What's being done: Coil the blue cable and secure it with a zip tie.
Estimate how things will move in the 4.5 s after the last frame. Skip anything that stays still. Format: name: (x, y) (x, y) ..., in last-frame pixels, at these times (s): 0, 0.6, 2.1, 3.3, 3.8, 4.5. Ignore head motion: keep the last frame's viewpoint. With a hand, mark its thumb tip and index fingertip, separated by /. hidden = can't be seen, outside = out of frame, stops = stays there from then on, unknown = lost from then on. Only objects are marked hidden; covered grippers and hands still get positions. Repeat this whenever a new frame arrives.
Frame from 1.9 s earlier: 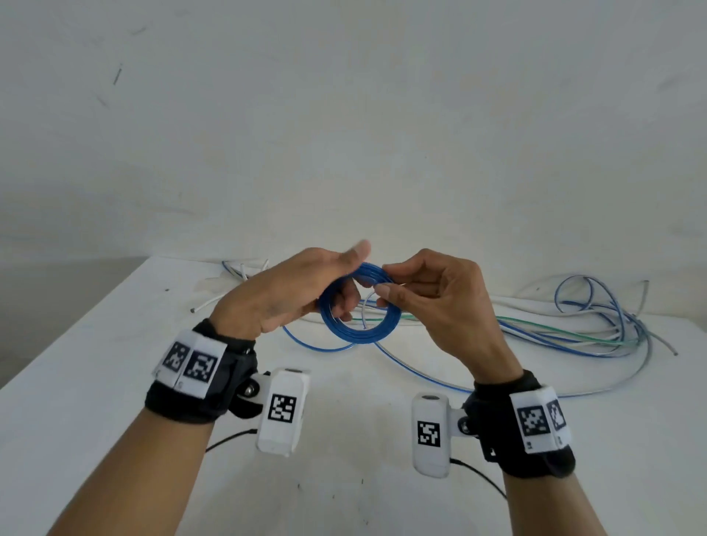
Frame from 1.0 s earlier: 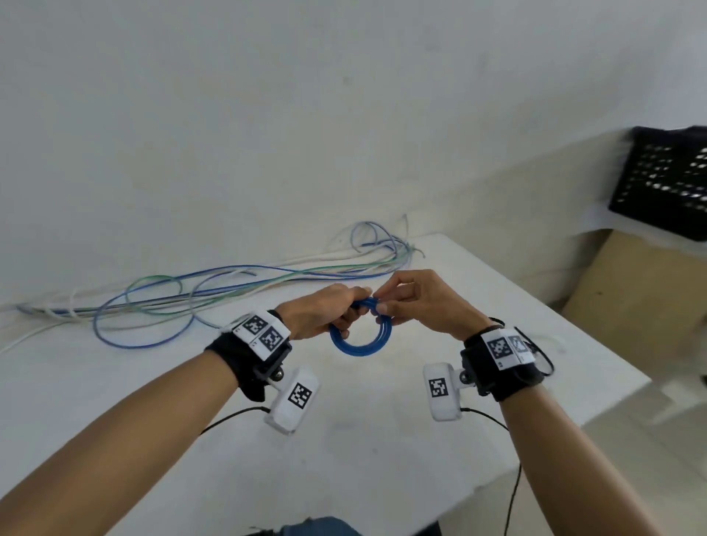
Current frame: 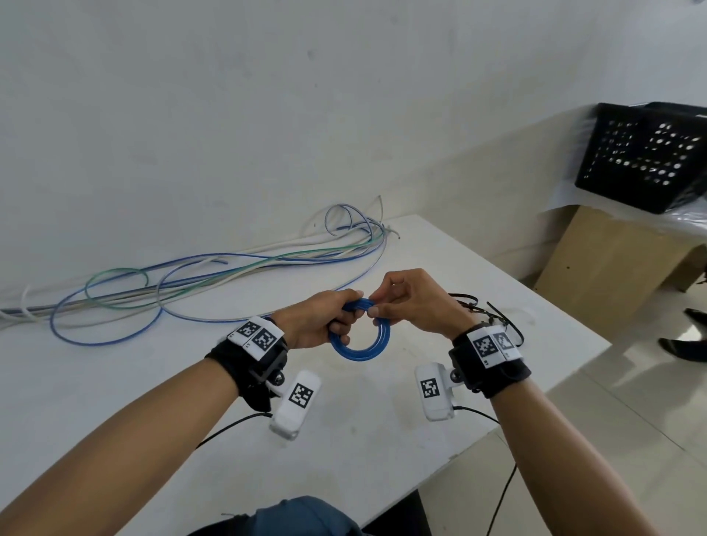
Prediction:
blue coiled cable: (360, 330) (356, 332) (132, 303) (97, 301) (99, 295) (151, 314)
white zip tie: hidden hidden (167, 257) (122, 279) (128, 267) (171, 273)
left hand: (362, 291)/(360, 314) (360, 295)/(357, 317) (121, 267)/(137, 294) (95, 267)/(110, 277) (109, 269)/(123, 279) (145, 285)/(155, 296)
right hand: (371, 311)/(376, 304) (518, 305)/(509, 306) (153, 268)/(151, 270) (114, 288)/(122, 308) (121, 265)/(122, 287) (166, 232)/(166, 241)

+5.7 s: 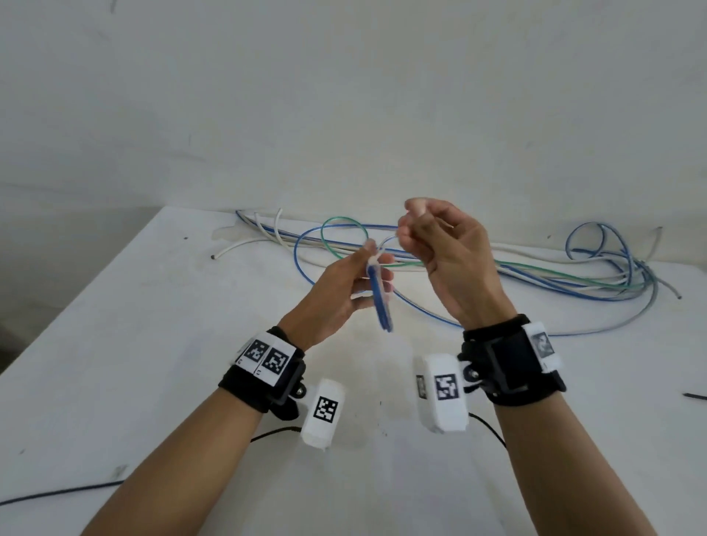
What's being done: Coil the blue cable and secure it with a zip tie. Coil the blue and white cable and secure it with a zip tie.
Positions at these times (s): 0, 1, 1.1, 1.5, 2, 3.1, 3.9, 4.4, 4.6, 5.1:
blue coiled cable: (380, 296) (176, 308) stops
white zip tie: (384, 243) (188, 276) (186, 281) stops
blue and white cable: (558, 334) (558, 334) (558, 334) (558, 334) (558, 334) (498, 288) (428, 297) (452, 313) (453, 302) (413, 289)
left hand: (370, 240)/(393, 266) (149, 310)/(147, 313) (147, 315)/(141, 311) (148, 306)/(144, 299) (333, 293)/(337, 285) (382, 237)/(394, 253) (362, 244)/(378, 261) (366, 125)/(370, 156) (345, 95)/(358, 130) (374, 178)/(383, 202)
right hand: (416, 209)/(411, 212) (202, 309)/(214, 301) (199, 313)/(212, 301) (200, 317)/(217, 299) (388, 294)/(403, 278) (550, 275)/(543, 272) (451, 227)/(442, 228) (425, 270)/(438, 248) (414, 297)/(423, 254) (425, 234)/(404, 233)

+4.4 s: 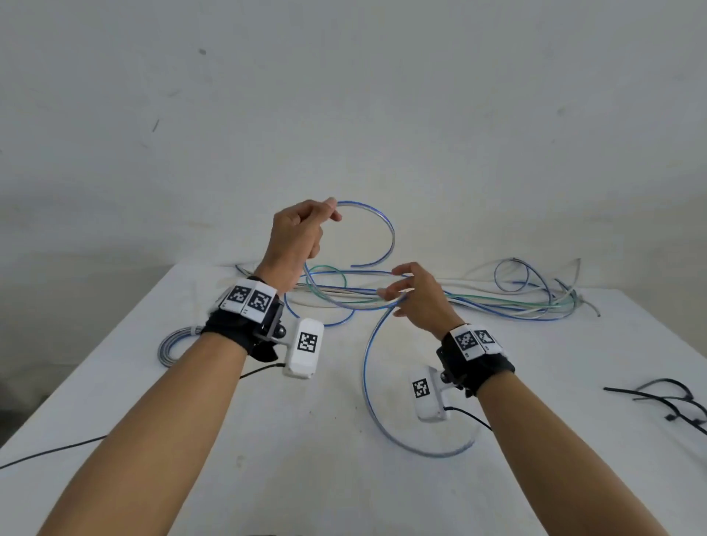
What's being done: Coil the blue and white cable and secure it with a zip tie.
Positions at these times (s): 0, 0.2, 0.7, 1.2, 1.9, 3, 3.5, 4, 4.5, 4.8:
blue and white cable: (381, 309) (381, 304) (363, 309) (352, 314) (349, 303) (340, 278) (337, 268) (333, 284) (336, 262) (335, 279)
left hand: (328, 200)/(332, 219) (314, 183)/(324, 203) (341, 233)/(349, 249) (321, 246)/(328, 262) (326, 275)/(330, 260) (326, 258)/(333, 257) (326, 255)/(331, 259) (338, 277)/(339, 266) (332, 254)/(332, 245) (330, 275)/(330, 270)
right hand: (384, 298)/(393, 281) (378, 319)/(383, 286) (379, 270)/(368, 272) (362, 268)/(368, 270) (370, 257)/(379, 247) (346, 263)/(355, 265) (338, 274)/(337, 268) (351, 273)/(346, 275) (354, 254)/(350, 246) (346, 264)/(340, 258)

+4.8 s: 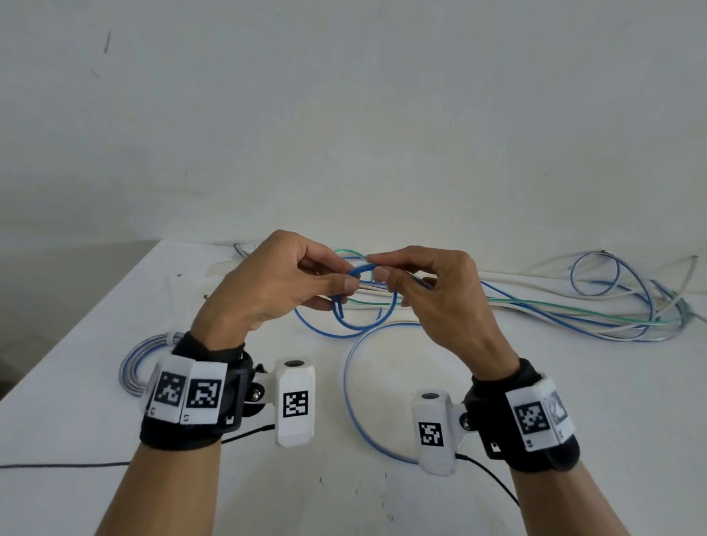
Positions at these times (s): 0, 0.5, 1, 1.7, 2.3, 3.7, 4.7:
blue and white cable: (365, 297) (366, 280) (368, 248) (359, 265) (362, 270) (380, 277) (361, 299)
left hand: (355, 284)/(355, 275) (350, 261)/(354, 259) (343, 232)/(348, 234) (340, 217)/(338, 251) (334, 217)/(362, 244) (368, 267)/(371, 265) (371, 235)/(384, 274)
right hand: (381, 269)/(373, 260) (391, 249)/(392, 254) (397, 248)/(399, 240) (394, 251)/(391, 241) (391, 255)/(387, 242) (415, 258)/(407, 248) (379, 271)/(371, 260)

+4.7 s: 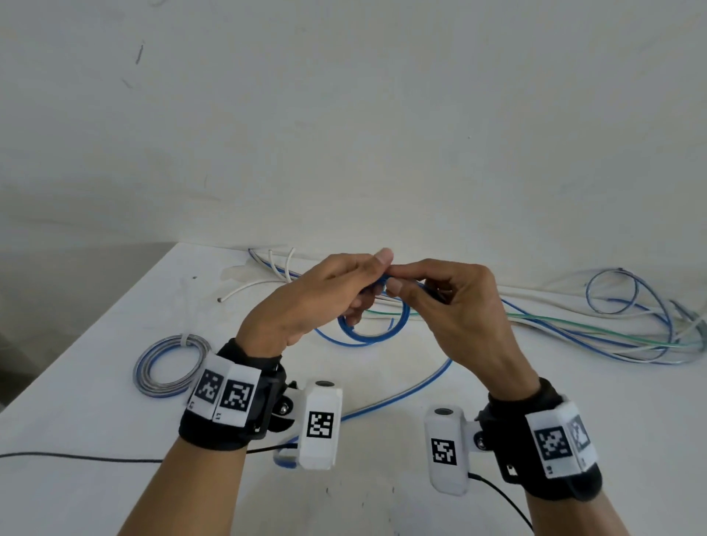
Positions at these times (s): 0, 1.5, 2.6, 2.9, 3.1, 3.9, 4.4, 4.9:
blue and white cable: (374, 309) (350, 246) (369, 254) (379, 288) (379, 299) (381, 298) (368, 252) (379, 287)
left hand: (386, 246)/(398, 286) (321, 197)/(322, 236) (346, 222)/(355, 245) (370, 236)/(375, 284) (388, 240)/(397, 290) (380, 236)/(381, 281) (340, 207)/(346, 241) (373, 238)/(367, 269)
right hand: (393, 282)/(386, 272) (387, 263)/(391, 233) (410, 257)/(409, 238) (409, 270)/(401, 253) (402, 275)/(387, 260) (405, 274)/(391, 251) (408, 255)/(407, 232) (416, 263)/(405, 246)

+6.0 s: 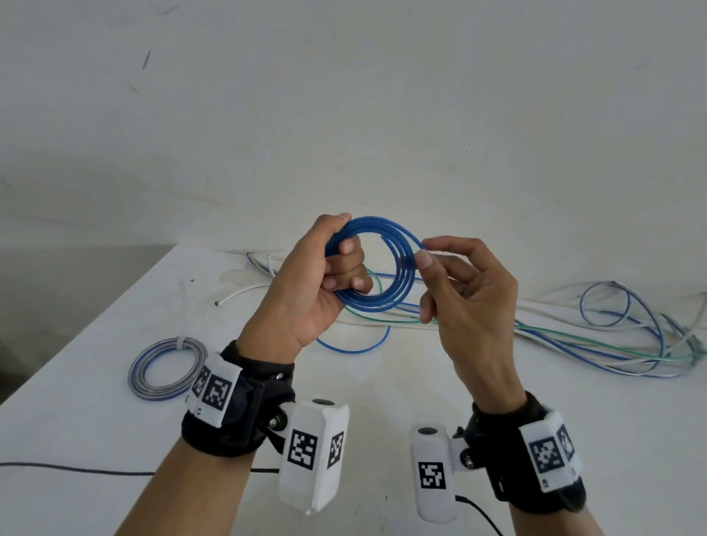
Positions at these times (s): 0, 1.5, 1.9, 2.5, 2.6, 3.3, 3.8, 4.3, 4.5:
blue and white cable: (370, 264) (379, 281) (377, 312) (394, 319) (417, 326) (587, 462) (542, 416) (301, 335) (249, 349)
black zip tie: hidden hidden hidden hidden hidden hidden (682, 383) (377, 319) (290, 328)
left hand: (350, 218)/(343, 250) (355, 215)/(387, 268) (366, 267)/(374, 306) (397, 271)/(395, 299) (424, 277)/(417, 307) (607, 415)/(600, 443) (557, 368)/(549, 400) (315, 291)/(308, 325) (260, 301)/(251, 338)
right hand: (425, 253)/(427, 249) (412, 275)/(415, 256) (402, 295)/(396, 282) (416, 297)/(422, 290) (442, 302)/(446, 297) outside outside/(692, 389) (385, 281)/(382, 275) (291, 292)/(295, 294)

